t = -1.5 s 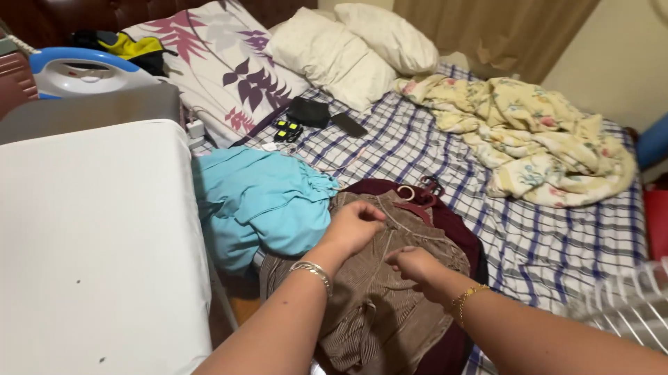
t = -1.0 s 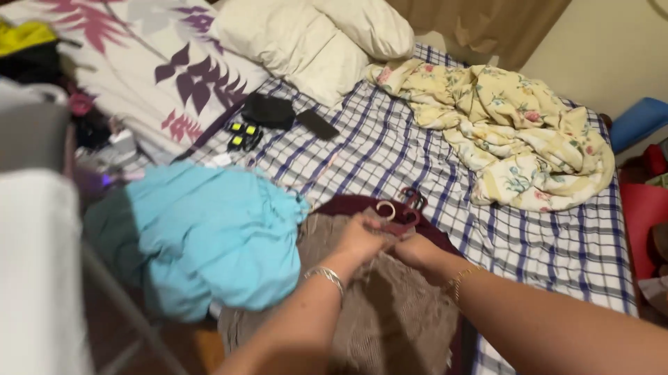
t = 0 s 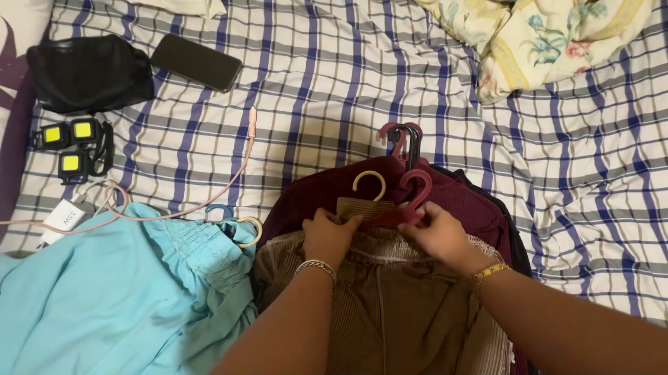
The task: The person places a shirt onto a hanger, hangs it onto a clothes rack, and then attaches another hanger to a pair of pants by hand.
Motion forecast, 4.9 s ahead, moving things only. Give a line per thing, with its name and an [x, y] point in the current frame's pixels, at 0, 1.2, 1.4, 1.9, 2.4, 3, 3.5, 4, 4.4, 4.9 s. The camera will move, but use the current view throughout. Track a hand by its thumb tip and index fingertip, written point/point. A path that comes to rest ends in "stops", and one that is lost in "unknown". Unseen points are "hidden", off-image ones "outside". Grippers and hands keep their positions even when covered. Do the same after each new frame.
brown ribbed pants: [402, 312] outside outside outside outside outside outside outside outside outside
maroon plastic hanger: [395, 218] outside outside hidden hidden hidden hidden hidden hidden hidden
left hand: [355, 221]/[330, 221] [235, 257]/[253, 243] [208, 257]/[184, 234] outside outside outside outside outside outside outside
right hand: [401, 228]/[414, 222] [403, 297]/[414, 283] [426, 306]/[424, 288] [335, 307]/[335, 322] [398, 374]/outside outside outside outside outside outside

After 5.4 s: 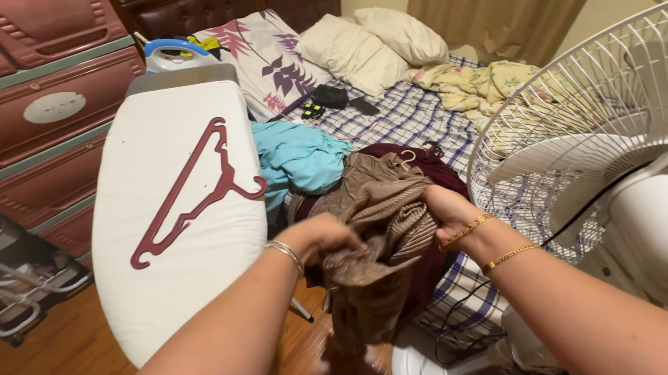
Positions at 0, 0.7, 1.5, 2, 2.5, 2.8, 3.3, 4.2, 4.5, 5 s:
brown ribbed pants: [376, 255] [380, 232] [382, 222] [387, 220] [387, 227] [383, 222] [389, 222] [373, 217] [381, 224] [357, 242]
left hand: [361, 247]/[349, 242] [357, 168]/[377, 173] [357, 181]/[359, 189] [366, 175]/[374, 186] [369, 167]/[386, 168] [352, 213]/[345, 193] [364, 210]/[358, 203] [366, 153]/[392, 159] [360, 166]/[379, 169] [376, 164]/[376, 170]
right hand: [401, 186]/[386, 192] [399, 226]/[389, 220] [424, 176]/[405, 177] [419, 185]/[409, 189] [425, 227]/[417, 218] [440, 170]/[426, 171] [433, 162]/[417, 163] [444, 160]/[428, 181] [479, 164]/[463, 163] [392, 199]/[383, 195]

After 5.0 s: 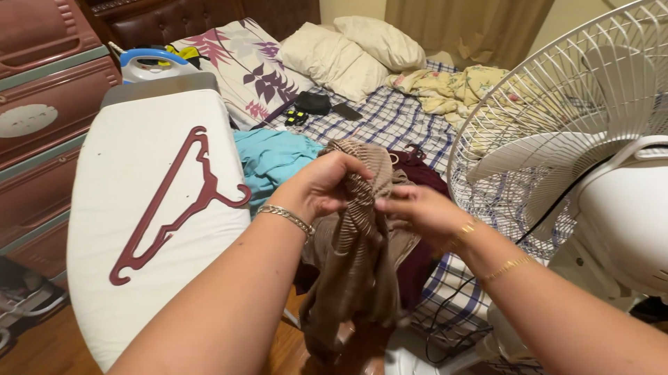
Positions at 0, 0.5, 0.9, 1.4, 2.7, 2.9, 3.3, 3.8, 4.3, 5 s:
brown ribbed pants: [350, 250] [346, 254] [374, 234] [338, 252] [356, 245] [360, 245] [366, 241] [364, 230] [366, 234] [361, 241]
left hand: [366, 171]/[367, 177] [399, 183]/[398, 186] [344, 181]/[352, 156] [380, 174]/[383, 175] [344, 176]/[348, 196] [341, 214]/[333, 210] [332, 205]/[327, 204] [336, 203]/[335, 206] [328, 183]/[336, 181] [336, 176]/[348, 183]
right hand: [383, 206]/[374, 202] [381, 205]/[393, 152] [425, 153]/[412, 147] [374, 201]/[374, 169] [377, 222]/[373, 209] [386, 187]/[374, 196] [398, 167]/[386, 176] [387, 192]/[376, 194] [410, 191]/[405, 173] [371, 211]/[376, 200]

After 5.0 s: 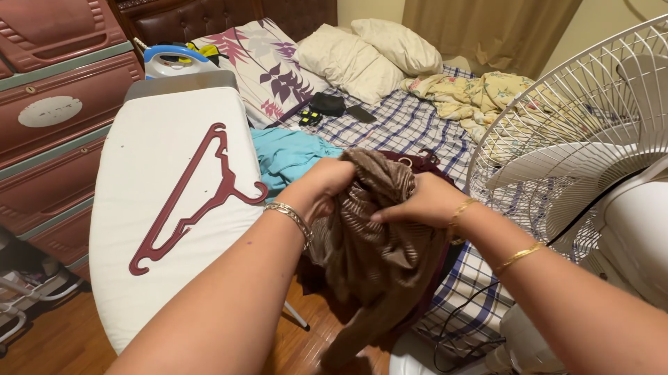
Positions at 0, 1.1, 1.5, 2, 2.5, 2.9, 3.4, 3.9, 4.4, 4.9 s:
brown ribbed pants: [376, 240] [381, 232] [384, 242] [385, 232] [355, 216] [374, 202] [346, 233] [355, 337] stops
left hand: [354, 174]/[365, 180] [364, 209]/[359, 202] [373, 218]/[364, 213] [382, 216]/[377, 219] [362, 146]/[393, 155] [350, 131]/[379, 140] [363, 134]/[356, 149] [381, 155]/[381, 151] [376, 267]/[378, 269] [340, 338]/[344, 339]
right hand: [389, 209]/[393, 199] [417, 173]/[402, 180] [417, 179]/[408, 187] [428, 175]/[415, 186] [424, 140]/[408, 165] [437, 146]/[429, 156] [460, 229]/[457, 237] [392, 212]/[392, 221] [408, 266]/[406, 276] [398, 341]/[396, 346]

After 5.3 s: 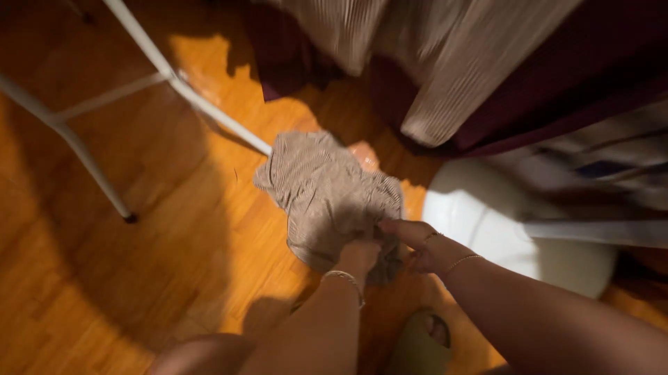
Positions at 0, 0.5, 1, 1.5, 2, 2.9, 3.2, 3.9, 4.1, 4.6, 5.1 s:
brown ribbed pants: [329, 203] [313, 191] hidden hidden hidden hidden hidden hidden hidden hidden hidden
left hand: [379, 246]/[375, 232] [376, 229]/[369, 203] [451, 50]/[441, 22] unknown
right hand: [386, 226]/[396, 231] [374, 197]/[361, 199] outside unknown

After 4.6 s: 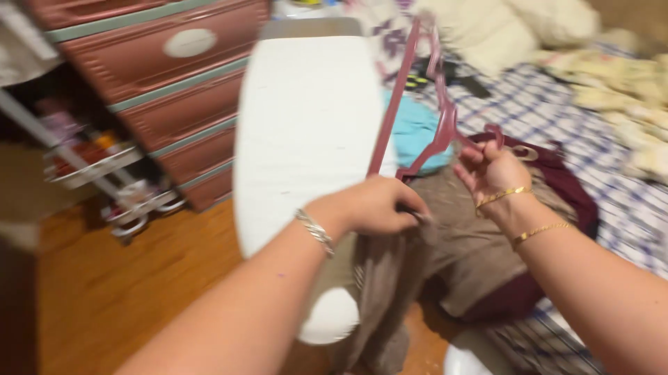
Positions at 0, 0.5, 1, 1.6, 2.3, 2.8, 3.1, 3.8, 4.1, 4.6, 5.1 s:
brown ribbed pants: [386, 286] [418, 252] [440, 246] [467, 249] [465, 248] [475, 274] [462, 241] [455, 219] [466, 240] [496, 236] [496, 242]
maroon plastic hanger: [426, 120] [490, 162] [528, 176] outside [661, 194] [632, 209] [582, 155] [555, 105] [629, 139] outside outside
left hand: [410, 224]/[423, 217] [447, 170]/[445, 154] [394, 154]/[345, 140] [426, 150]/[371, 145] [362, 149]/[382, 137] [474, 201]/[470, 172] [462, 160]/[457, 138] [450, 111]/[441, 103] [485, 130]/[476, 122] [414, 116]/[413, 107] [415, 90]/[409, 92]
right hand: [490, 143]/[482, 146] [533, 162]/[519, 171] [581, 161]/[569, 166] [611, 134]/[582, 122] [592, 159]/[585, 138] [582, 132]/[566, 135] [591, 233]/[571, 206] [604, 214]/[625, 184] [614, 202]/[617, 170] outside [638, 227]/[641, 187]

